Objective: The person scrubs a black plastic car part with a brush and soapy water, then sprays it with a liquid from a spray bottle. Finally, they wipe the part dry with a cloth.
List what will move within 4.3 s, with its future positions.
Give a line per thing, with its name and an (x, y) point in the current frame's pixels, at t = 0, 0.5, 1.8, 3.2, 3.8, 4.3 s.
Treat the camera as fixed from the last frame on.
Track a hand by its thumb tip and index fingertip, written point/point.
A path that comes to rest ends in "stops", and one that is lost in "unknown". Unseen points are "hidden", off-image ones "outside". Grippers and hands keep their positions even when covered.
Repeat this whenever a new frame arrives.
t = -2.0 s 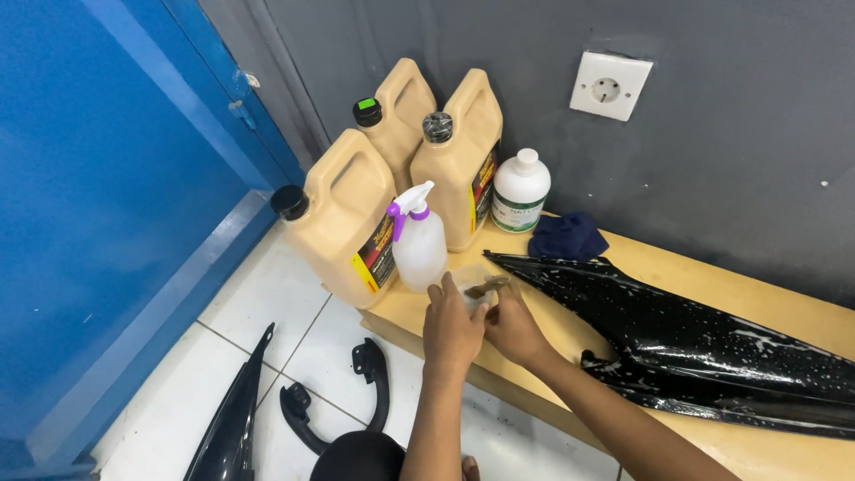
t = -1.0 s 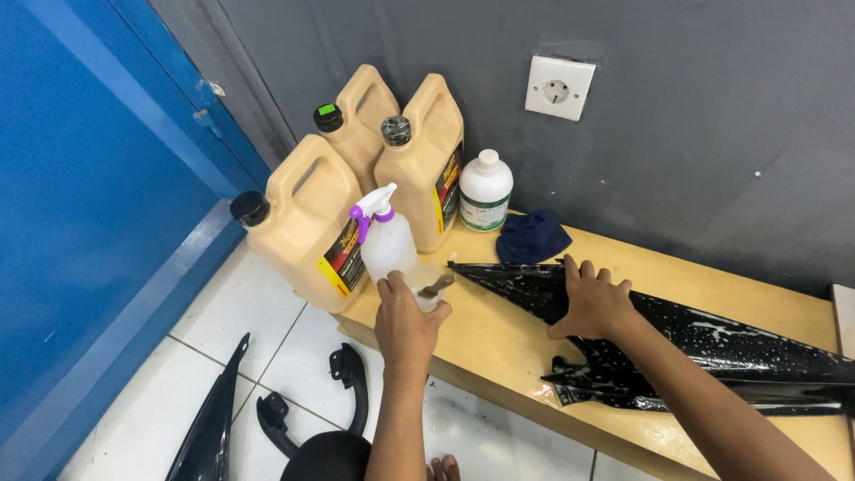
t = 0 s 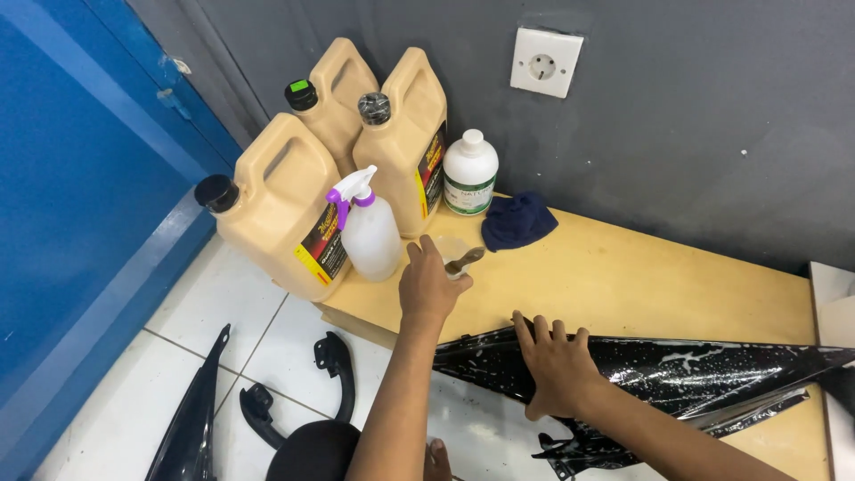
glossy black plastic fairing panel: (628, 381) (604, 362) (615, 329) (635, 342) (618, 339) (618, 340)
black wiping cloth: hidden outside outside (666, 302) (670, 275) (690, 264)
left hand: (468, 279)/(432, 251) (463, 293)/(417, 268) (502, 367)/(490, 290) (578, 416)/(549, 303) (579, 417)/(542, 307) (576, 419)/(543, 309)
right hand: (530, 418)/(517, 312) (509, 412)/(491, 305) (737, 315)/(745, 273) (659, 318)/(659, 297) (671, 297)/(666, 277) (696, 279)/(685, 271)

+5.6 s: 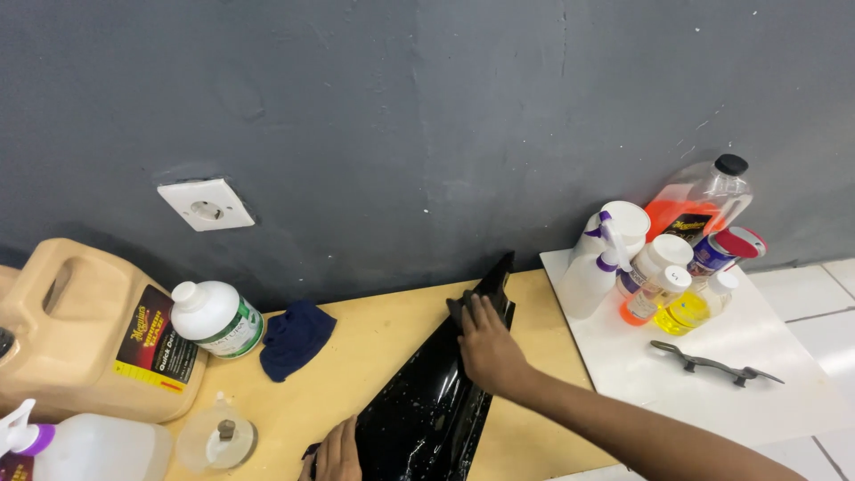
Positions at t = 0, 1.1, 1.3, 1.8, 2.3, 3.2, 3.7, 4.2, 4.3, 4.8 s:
black wiping cloth: (468, 306) (509, 261) (489, 283) (440, 337) (407, 380) (390, 400) (445, 348) (472, 318) (486, 295) (509, 317)
left hand: (341, 435)/(350, 414) (361, 478)/(354, 418) (361, 470)/(356, 418) outside/(357, 417) outside/(354, 417) outside/(350, 414) stops
right hand: (459, 339)/(458, 301) (503, 265)/(507, 258) (485, 313)/(486, 280) (437, 366)/(436, 330) (413, 414)/(407, 377) (409, 417)/(392, 393) (452, 379)/(466, 325) (474, 343)/(491, 307) (485, 316)/(504, 291) (516, 316)/(511, 301)

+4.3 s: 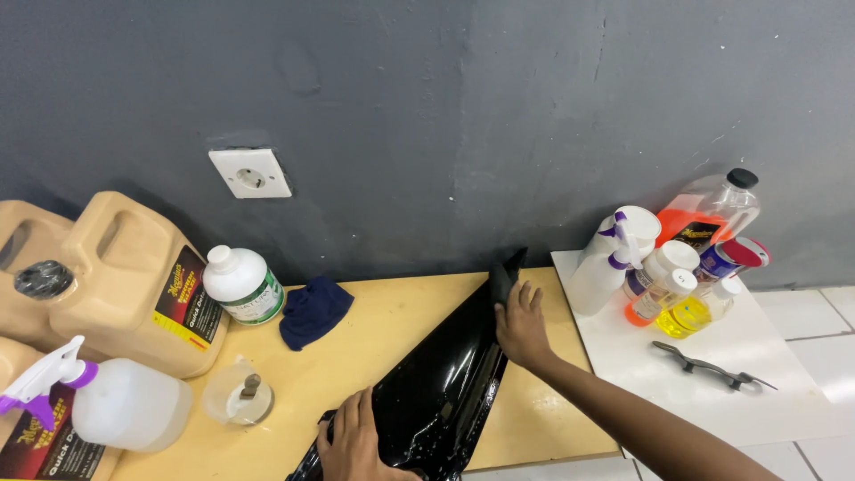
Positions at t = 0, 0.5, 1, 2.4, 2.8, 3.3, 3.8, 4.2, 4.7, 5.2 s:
black wiping cloth: (502, 282) (522, 305) (520, 310) (500, 389) (509, 351) (517, 333) (508, 372) (498, 424) (500, 437) (487, 454)
right hand: (497, 304)/(516, 283) (526, 307)/(522, 293) (524, 307)/(537, 315) (500, 389)/(518, 393) (514, 350)/(522, 352) (519, 327)/(530, 331) (508, 366)/(519, 369) (493, 408)/(509, 404) (487, 421)/(497, 416) (480, 439)/(491, 438)

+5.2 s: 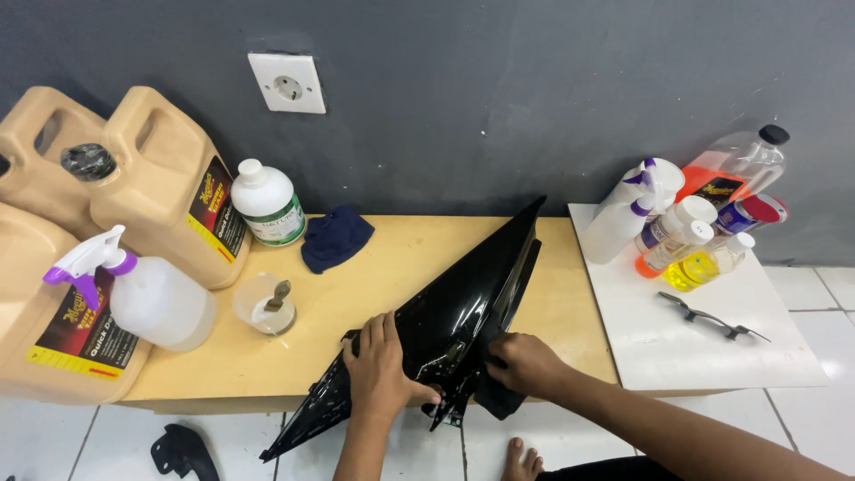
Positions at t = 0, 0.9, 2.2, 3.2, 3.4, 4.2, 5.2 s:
black wiping cloth: (494, 381) (482, 392) (466, 411) (456, 411) (462, 395) (438, 421) (436, 437)
right hand: (489, 367)/(499, 367) (476, 385)/(486, 384) (460, 410)/(470, 406) (456, 426)/(464, 427) (462, 405)/(471, 405) (455, 437)/(462, 444) (449, 446)/(459, 449)

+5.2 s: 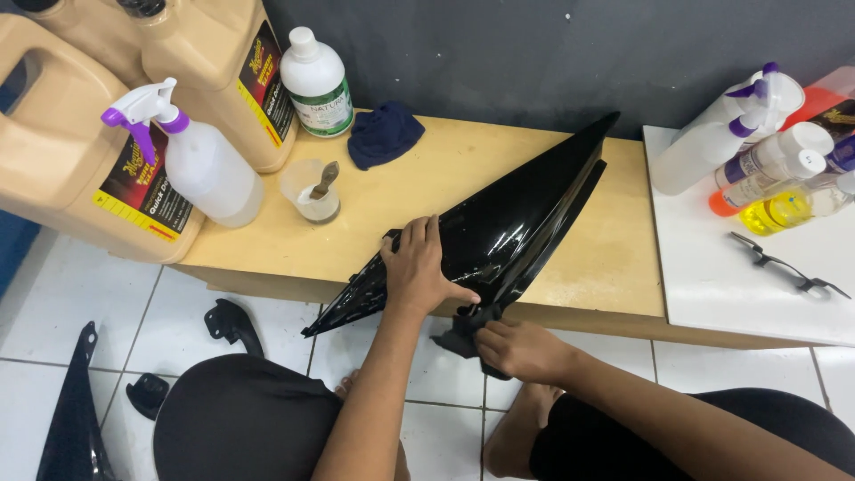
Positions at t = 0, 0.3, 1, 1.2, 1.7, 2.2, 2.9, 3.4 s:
black wiping cloth: (468, 337) (462, 323) (470, 321) (459, 332) (465, 334) (487, 226) (457, 278) (467, 296)
left hand: (477, 299)/(434, 216) (480, 296)/(434, 217) (483, 295)/(434, 216) (487, 296)/(434, 217) (485, 295)/(433, 216) (456, 296)/(421, 223) (434, 281)/(421, 224) (439, 285)/(424, 225)
right hand: (480, 346)/(489, 350) (477, 333)/(480, 335) (481, 318)/(488, 321) (470, 343)/(476, 346) (480, 338)/(481, 334) (483, 258)/(484, 235) (470, 304)/(469, 303) (474, 318)/(470, 310)

